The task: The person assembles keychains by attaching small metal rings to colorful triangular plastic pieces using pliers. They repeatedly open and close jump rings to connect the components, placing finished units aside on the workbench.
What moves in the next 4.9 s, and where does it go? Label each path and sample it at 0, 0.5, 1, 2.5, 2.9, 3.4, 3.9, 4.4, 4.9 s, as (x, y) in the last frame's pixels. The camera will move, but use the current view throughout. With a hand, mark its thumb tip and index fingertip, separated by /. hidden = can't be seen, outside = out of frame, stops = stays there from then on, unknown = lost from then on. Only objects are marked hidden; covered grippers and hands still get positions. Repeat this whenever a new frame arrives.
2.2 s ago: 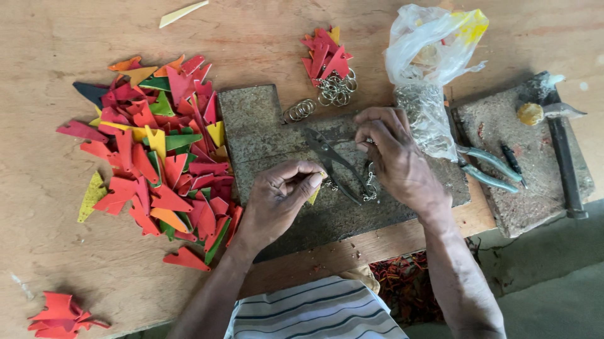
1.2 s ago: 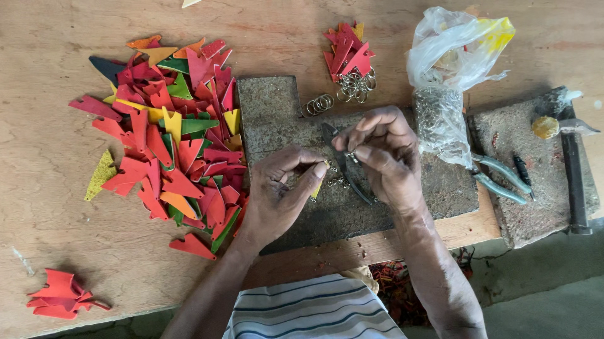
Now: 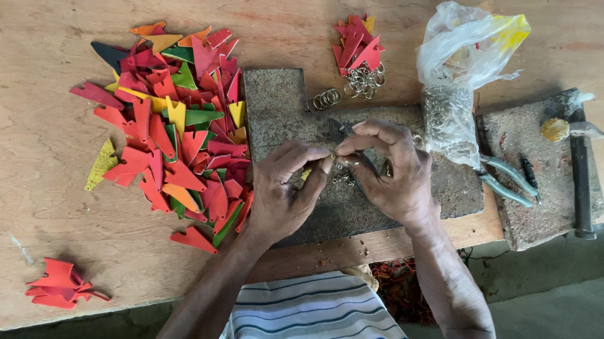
dark metal slip-joint pliers: (351, 155) (351, 155) (351, 155) (353, 149) (372, 146) (408, 105) (406, 103) (403, 150) (352, 206)
yellow triangular plastic piece: (308, 172) (326, 179) (331, 186) (315, 169) (315, 169) (310, 168) (345, 180) hidden hidden
left hand: (330, 161)/(329, 154) (334, 167)/(334, 162) (334, 173)/(343, 166) (334, 162)/(336, 153) (331, 158)/(334, 147) (327, 158)/(330, 148) (367, 181)/(370, 175) (338, 164)/(339, 154) (331, 162)/(336, 148)
right hand: (344, 158)/(364, 125) (336, 166)/(338, 154) (347, 162)/(344, 157) (351, 173)/(356, 155) (373, 155)/(373, 145) (407, 110)/(399, 104) (391, 117)/(393, 103) (394, 163)/(373, 167) (359, 217)/(326, 218)

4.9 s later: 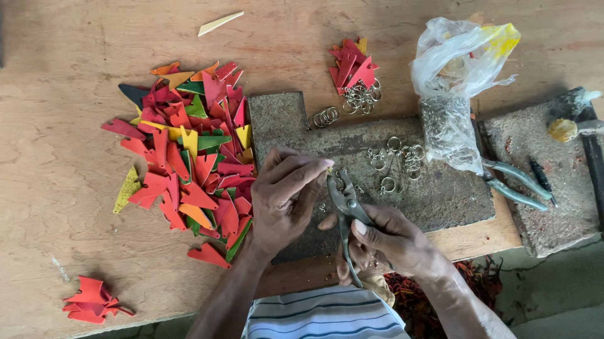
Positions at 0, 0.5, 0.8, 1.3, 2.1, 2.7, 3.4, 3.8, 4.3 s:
dark metal slip-joint pliers: (351, 215) (349, 214) (350, 214) (358, 215) (375, 219) (375, 212) (368, 172) (363, 164) (357, 165)
metal key ring with chain: hidden hidden hidden hidden hidden hidden (338, 176) (341, 174) (349, 186)
left hand: (326, 174)/(327, 160) (323, 182)/(330, 166) (324, 180)/(327, 165) (323, 180)/(328, 165) (324, 204)/(341, 180) (330, 208)/(343, 182) (330, 188)/(339, 170) (335, 193)/(341, 173) (343, 197)/(345, 186)
right hand: (356, 224)/(328, 227) (357, 223)/(326, 233) (359, 223)/(335, 234) (365, 224)/(340, 229) (390, 230)/(370, 231) (391, 229)/(378, 235) (354, 189)/(348, 193) (361, 180)/(348, 178) (358, 188)/(366, 188)

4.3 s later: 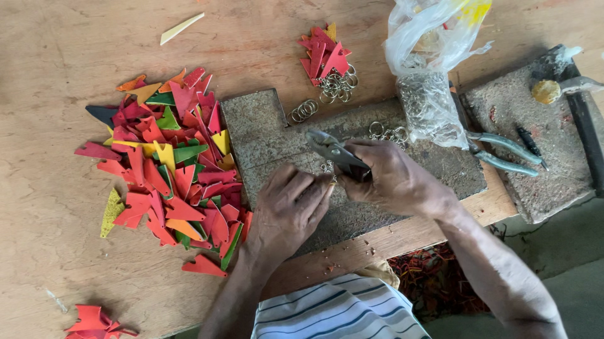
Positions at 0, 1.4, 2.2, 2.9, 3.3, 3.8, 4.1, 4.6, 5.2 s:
dark metal slip-joint pliers: (340, 156) (341, 154) (356, 181) (358, 179) (356, 178) (359, 162) (373, 153) (367, 157) (365, 188)
metal key ring with chain: (333, 179) (328, 182) (344, 188) (349, 193) (347, 191) (341, 188) (338, 183) hidden hidden
left hand: (329, 191)/(329, 179) (323, 192)/(323, 184) (339, 204)/(334, 189) (342, 207)/(338, 194) (339, 204)/(335, 194) (332, 206)/(331, 185) (320, 213)/(325, 185) (321, 203)/(320, 184) (307, 207)/(317, 183)
right hand: (343, 180)/(351, 179) (337, 184)/(336, 179) (338, 168)/(341, 155) (327, 164)/(342, 155) (328, 164)/(340, 156) (338, 155)/(336, 156) (360, 187)/(357, 185) (353, 185)/(344, 186) (369, 205)/(358, 183)

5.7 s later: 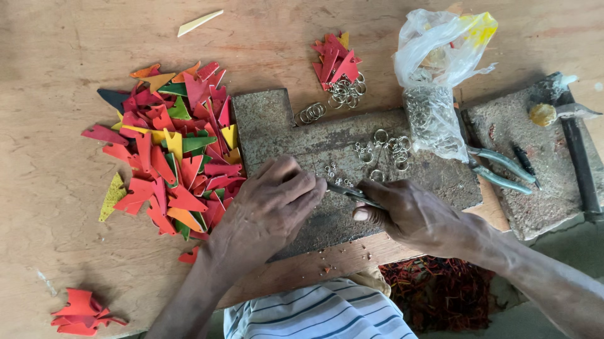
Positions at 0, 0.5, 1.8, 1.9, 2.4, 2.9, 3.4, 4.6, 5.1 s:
dark metal slip-joint pliers: (359, 196) (354, 180) (342, 207) (342, 207) (342, 207) (342, 207) (342, 207) (329, 197) (313, 225)
yellow triangular plastic piece: hidden hidden (374, 106) (370, 84) (349, 72) stops
yellow-green triangular plastic piece: hidden hidden hidden hidden hidden hidden (251, 135) (299, 165) (300, 166)
metal key ring with chain: hidden hidden hidden (395, 91) (349, 97) stops
left hand: (305, 213)/(320, 184) (309, 200)/(314, 186) (314, 183)/(318, 161) (312, 184)/(319, 161) (308, 189)/(318, 163) (298, 177)/(296, 154) (283, 164)/(266, 149) (296, 172)/(295, 158) (297, 172)/(298, 160)
right hand: (365, 203)/(353, 195) (371, 196)/(373, 196) (379, 111)/(384, 94) (379, 90)/(384, 69) (361, 32)/(362, 9) (228, 154)/(215, 131) (285, 121)/(268, 124) (324, 213)/(335, 188) (299, 231)/(309, 197)

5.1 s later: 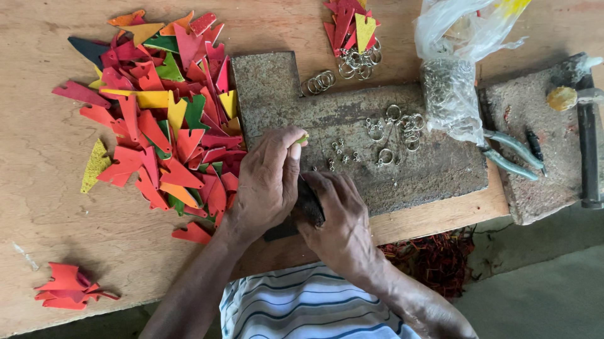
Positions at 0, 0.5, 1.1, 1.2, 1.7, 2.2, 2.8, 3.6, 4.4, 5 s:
yellow-green triangular plastic piece: (302, 140) (304, 138) (308, 137) (309, 138) (309, 139) (309, 139) (336, 149) (326, 148) (315, 161) (316, 167)
metal key ring with chain: (385, 157) hidden hidden hidden hidden (355, 162) (390, 157) (391, 148) hidden hidden
left hand: (298, 147)/(301, 133) (303, 146)/(303, 133) (306, 147)/(307, 134) (306, 147)/(307, 134) (306, 147)/(308, 135) (307, 147)/(308, 134) (333, 158)/(336, 147) (332, 149)/(332, 137) (334, 155)/(337, 137) (335, 161)/(341, 141)
right hand: (295, 210)/(308, 174) (368, 162)/(364, 155) (358, 144)/(355, 139) (360, 146)/(359, 142) (357, 164)/(354, 157) (372, 144)/(357, 143) (388, 159)/(387, 150) (407, 122)/(412, 128) (364, 143)/(361, 147) (349, 146)/(356, 127)

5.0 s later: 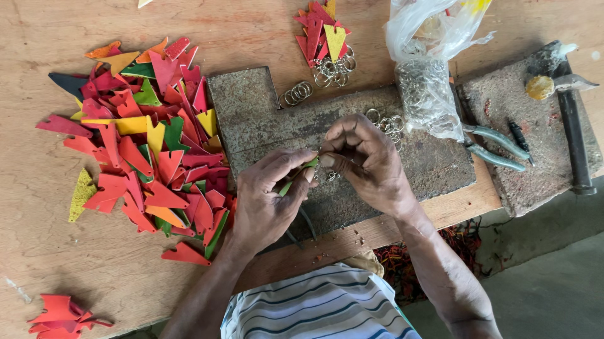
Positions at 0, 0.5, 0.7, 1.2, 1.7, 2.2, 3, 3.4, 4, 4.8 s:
yellow-green triangular plastic piece: (294, 179) (288, 188) (293, 188) (306, 186) (288, 203) (312, 176) (304, 189) (309, 176) (298, 191) (302, 201)
metal key ring with chain: hidden hidden hidden hidden hidden (372, 157) (342, 151) (335, 152) (334, 152) (320, 166)
left hand: (312, 172)/(315, 153) (318, 176)/(310, 170) (319, 175)/(316, 169) (328, 186)/(331, 174) (321, 200)/(322, 197) (311, 179)/(315, 175) (314, 165)/(314, 167) (317, 165)/(317, 167) (310, 164)/(312, 167) (313, 174)/(326, 154)
right hand: (326, 156)/(330, 139) (326, 173)/(329, 166) (330, 171)/(331, 168) (343, 179)/(345, 181) (349, 174)/(346, 173) (370, 138)/(369, 137) (345, 152)/(345, 145) (338, 152)/(340, 143) (340, 152)/(341, 142) (316, 168)/(314, 160)

